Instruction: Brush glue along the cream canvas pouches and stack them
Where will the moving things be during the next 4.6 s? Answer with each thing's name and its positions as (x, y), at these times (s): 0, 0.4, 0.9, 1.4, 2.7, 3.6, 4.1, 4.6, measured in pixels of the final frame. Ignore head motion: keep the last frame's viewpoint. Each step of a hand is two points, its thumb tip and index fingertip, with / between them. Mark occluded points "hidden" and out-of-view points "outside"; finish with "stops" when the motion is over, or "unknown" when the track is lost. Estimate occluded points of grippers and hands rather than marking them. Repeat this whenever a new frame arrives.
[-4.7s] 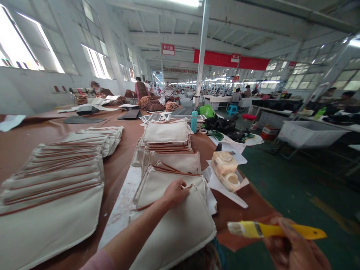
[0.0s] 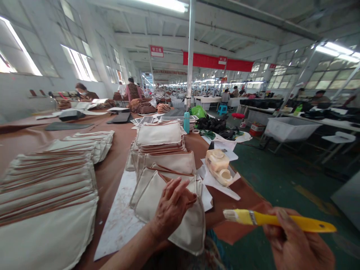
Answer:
yellow glue brush: (278, 221) (276, 226) (280, 231) (279, 234) (225, 203) (226, 220) (247, 195) (260, 179)
cream canvas pouch: (172, 211) (171, 215) (172, 217) (171, 218) (173, 222) (173, 229) (219, 192) (173, 224)
left hand: (187, 200)/(189, 200) (193, 216)/(192, 216) (189, 215)/(191, 216) (189, 216)/(188, 217) (193, 217)/(194, 215) (194, 238)/(189, 235) (208, 163)/(203, 147) (144, 182)/(145, 181)
right hand: (277, 209)/(274, 218) (276, 215)/(273, 222) (278, 218)/(274, 223) (278, 223)/(275, 228) (225, 197)/(222, 201) (225, 207)/(223, 217) unknown

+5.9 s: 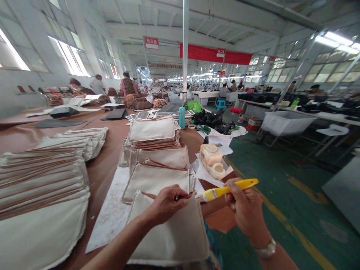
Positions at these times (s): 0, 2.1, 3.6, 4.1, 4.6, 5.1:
yellow glue brush: (227, 190) hidden hidden hidden (263, 186) (222, 166)
cream canvas pouch: (168, 229) hidden outside (8, 194) stops
left hand: (186, 201)/(190, 203) (49, 251)/(47, 249) (42, 211)/(44, 192) (153, 178)/(158, 173) (183, 174)/(181, 173) (174, 172)/(171, 174)

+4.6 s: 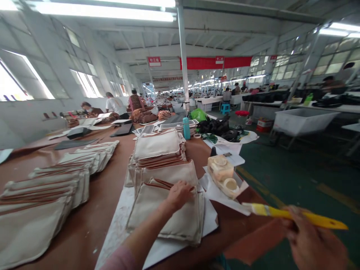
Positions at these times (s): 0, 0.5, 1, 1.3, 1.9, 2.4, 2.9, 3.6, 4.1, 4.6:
yellow glue brush: (292, 215) (235, 183) (237, 183) (239, 190) (218, 203) (225, 204) (230, 225) (225, 218) (350, 226) (284, 237)
cream canvas pouch: (163, 212) (161, 212) (167, 220) (168, 216) (168, 226) (169, 232) (168, 234) (168, 245) outside outside
left hand: (191, 195)/(189, 193) (180, 195)/(177, 197) (181, 211)/(178, 212) (181, 202)/(177, 201) (186, 211)/(188, 210) (187, 220)/(189, 220) (191, 245)/(186, 250) (182, 250)/(178, 249) outside/(164, 246) (176, 229)/(172, 223)
right hand: (292, 209)/(284, 212) (234, 183)/(234, 185) (235, 183)/(235, 184) (238, 192)/(236, 191) (215, 197)/(215, 203) (222, 200)/(221, 203) (224, 209)/(226, 221) (225, 209)/(225, 215) outside (285, 228)/(285, 236)

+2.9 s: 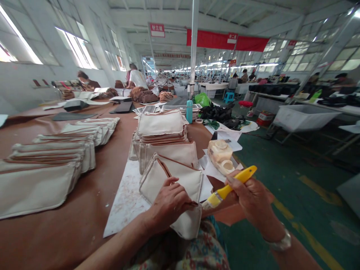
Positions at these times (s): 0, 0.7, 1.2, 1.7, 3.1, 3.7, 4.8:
yellow glue brush: (229, 187) (225, 183) (327, 190) (271, 198) (211, 193) (205, 194) hidden
cream canvas pouch: (170, 197) (171, 203) (194, 207) (154, 231) hidden (138, 226) outside
left hand: (192, 202)/(188, 205) (184, 206)/(181, 205) (176, 196)/(182, 191) (178, 193)/(174, 190) unknown
right hand: (226, 176)/(225, 186) (227, 176)/(225, 182) (350, 190)/(344, 199) (274, 192)/(272, 198) (212, 187)/(210, 195) (206, 187)/(206, 197) unknown

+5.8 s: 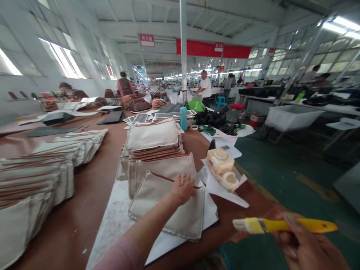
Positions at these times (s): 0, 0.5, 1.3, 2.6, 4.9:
yellow glue brush: hidden (242, 177) (257, 189) (262, 231) hidden
cream canvas pouch: (168, 206) (177, 219) (169, 239) (175, 265) (190, 262)
left hand: (197, 191)/(195, 189) (190, 197)/(189, 198) (188, 212)/(191, 208) outside/(194, 266) (189, 227)/(194, 223)

